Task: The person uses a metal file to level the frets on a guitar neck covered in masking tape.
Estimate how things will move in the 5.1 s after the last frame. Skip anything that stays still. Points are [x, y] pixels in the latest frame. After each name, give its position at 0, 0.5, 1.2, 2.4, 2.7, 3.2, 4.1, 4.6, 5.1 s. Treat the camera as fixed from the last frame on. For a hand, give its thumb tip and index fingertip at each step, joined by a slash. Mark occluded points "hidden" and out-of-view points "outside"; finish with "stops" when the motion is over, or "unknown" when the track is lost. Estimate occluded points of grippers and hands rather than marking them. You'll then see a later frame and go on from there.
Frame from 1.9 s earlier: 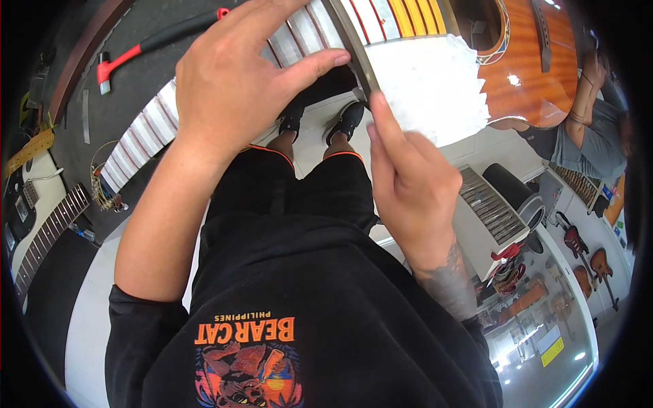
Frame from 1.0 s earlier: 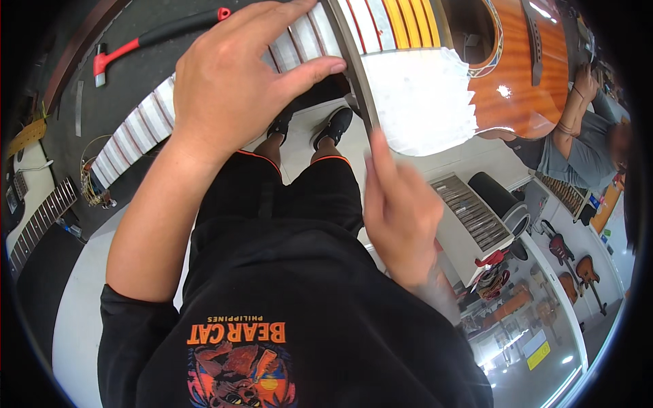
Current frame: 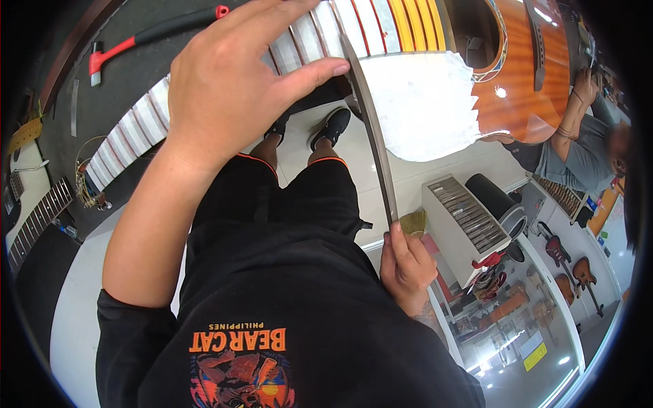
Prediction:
long metal file: [372, 120] [370, 107] [366, 88] [357, 43] [382, 124] [363, 139] [334, 54] [336, 53] [332, 60]
left hand: [332, 72]/[304, 7] [338, 72]/[325, 6] [328, 71]/[319, 6] [325, 73]/[317, 5] [326, 72]/[314, 5] [323, 70]/[311, 4] [321, 79]/[312, 6] [317, 73]/[307, 2] [316, 71]/[304, 3]
right hand: [386, 235]/[392, 216] [380, 219]/[385, 195] [376, 208]/[379, 178] [376, 168]/[382, 126] [387, 241]/[394, 219] [373, 251]/[377, 225] [353, 169]/[360, 127] [354, 170]/[358, 128] [352, 175]/[358, 136]

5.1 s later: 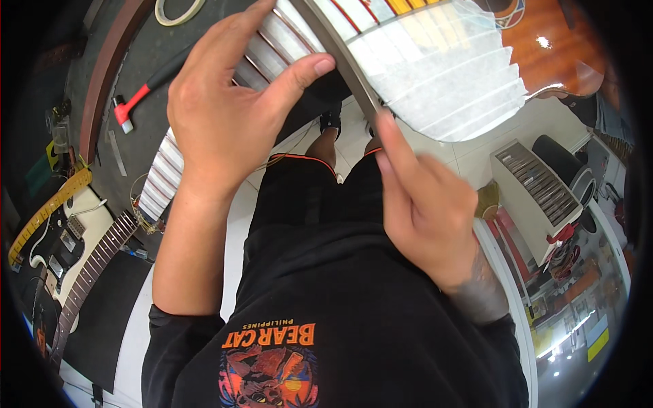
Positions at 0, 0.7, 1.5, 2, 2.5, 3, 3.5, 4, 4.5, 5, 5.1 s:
long metal file: [337, 49] [390, 126] [382, 105] [395, 91] [397, 127] [397, 43] [417, 126] [362, 48] [368, 60] [371, 62] [349, 41]
left hand: [322, 66]/[276, 3] [329, 70]/[281, 4] [331, 71]/[286, 3] [329, 70]/[282, 3] [332, 72]/[285, 3] [330, 69]/[282, 1] [341, 73]/[272, 8] [347, 68]/[275, 3] [344, 69]/[272, 5] [336, 72]/[270, 9] [333, 71]/[267, 8]
right hand: [395, 169]/[388, 125] [421, 242]/[423, 221] [418, 225]/[421, 199] [421, 224]/[427, 198] [419, 246]/[423, 225] [422, 169]/[420, 124] [449, 244]/[450, 226] [416, 168]/[403, 127] [420, 181]/[415, 143] [422, 178]/[415, 143] [409, 157]/[396, 113]

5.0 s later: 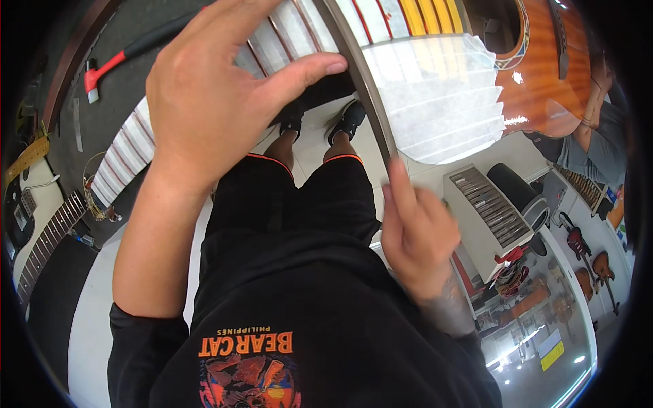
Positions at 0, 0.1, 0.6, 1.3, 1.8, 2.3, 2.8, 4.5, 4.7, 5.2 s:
long metal file: [360, 71] [347, 46] [386, 142] [368, 72] [373, 76] [365, 71] [387, 54] [391, 95] [386, 90] [390, 108]
left hand: [330, 74]/outside [327, 73]/outside [337, 74]/outside [327, 71]/outside [327, 69]/outside [324, 68]/outside [338, 72]/outside [343, 60]/outside [345, 60]/outside [348, 57]/outside
right hand: [388, 192]/[390, 158] [380, 171]/[380, 127] [404, 255]/[409, 241] [389, 205]/[391, 177] [392, 210]/[394, 183] [388, 205]/[393, 174] [402, 180]/[412, 140] [410, 219]/[414, 191] [408, 224]/[413, 201] [408, 232]/[415, 210]

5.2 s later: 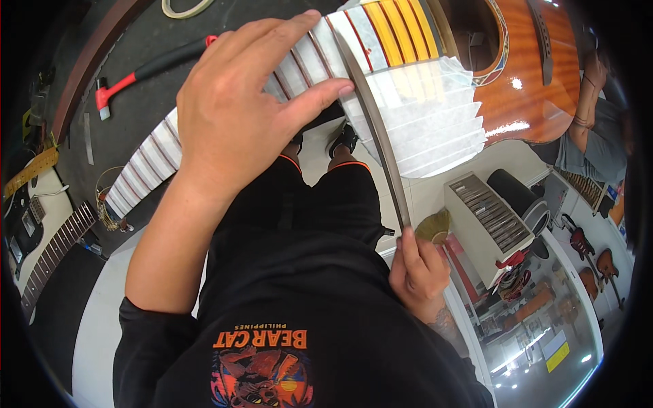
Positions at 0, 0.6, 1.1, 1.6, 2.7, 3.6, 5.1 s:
long metal file: [377, 124] [361, 89] [370, 104] [382, 91] [373, 96] [386, 139] [376, 100]
left hand: [332, 84]/[320, 15] [328, 84]/[311, 17] [325, 85]/[309, 19] [333, 90]/[312, 22] [331, 81]/[296, 19] [333, 83]/[294, 21] [335, 83]/[320, 17]
right hand: [400, 238]/[402, 218] [396, 217]/[395, 183] [394, 231]/[396, 201] [400, 223]/[402, 193] [399, 212]/[399, 185] [409, 246]/[413, 229] [400, 221]/[400, 197]

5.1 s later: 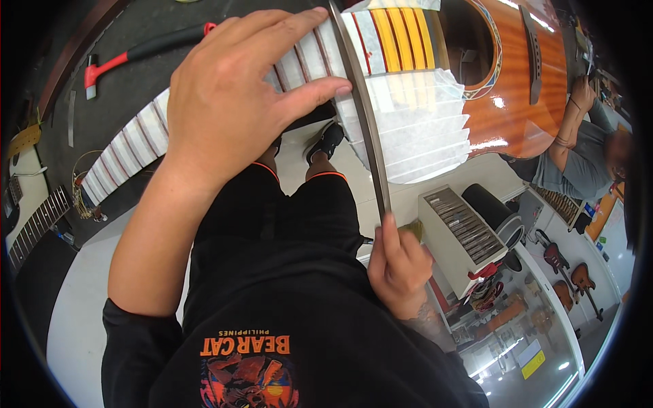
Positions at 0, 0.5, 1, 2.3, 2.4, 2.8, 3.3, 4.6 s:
long metal file: [365, 106] [384, 136] [355, 169] [328, 98] [344, 143] [327, 81] [322, 75] [315, 76]
left hand: [330, 84]/[327, 16] [322, 85]/[318, 13] [310, 94]/[307, 15] [303, 99]/[302, 18] [307, 101]/[306, 19] [304, 98]/[302, 18] [306, 101]/[300, 20] [295, 95]/[294, 12]
right hand: [379, 227]/[382, 203] [387, 255]/[395, 232] [369, 273]/[376, 254] [358, 231]/[369, 196] [365, 258]/[374, 234] [351, 215]/[361, 168] [348, 215]/[358, 166] [348, 210]/[358, 166]

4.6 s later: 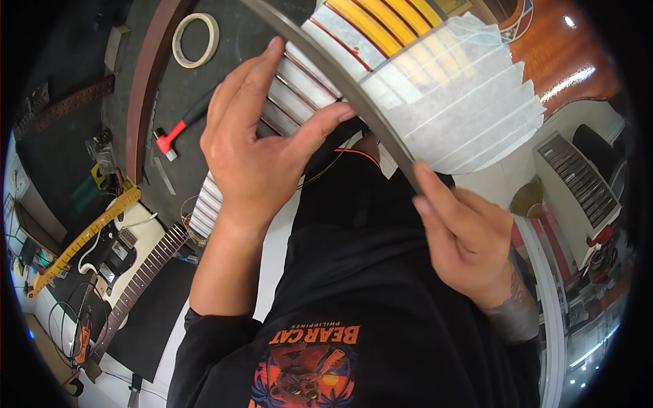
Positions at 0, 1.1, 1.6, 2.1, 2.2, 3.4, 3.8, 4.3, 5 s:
long metal file: [345, 84] [388, 132] [396, 144] [389, 133] [380, 129] [431, 149] [360, 68] [384, 82] [448, 133]
left hand: [335, 111]/[279, 43] [344, 103]/[287, 39] [339, 106]/[287, 40] [334, 108]/[279, 40] [335, 107]/[281, 40] [349, 108]/[290, 39] [348, 111]/[291, 37] [359, 115]/[281, 47] [369, 117]/[285, 43]
right hand: [425, 209]/[418, 167] [447, 252]/[449, 227] [451, 249]/[451, 227] [447, 241]/[446, 218] [447, 243]/[445, 218] [459, 263]/[460, 245] [421, 174]/[407, 126] [434, 194]/[424, 156] [474, 257]/[473, 233]

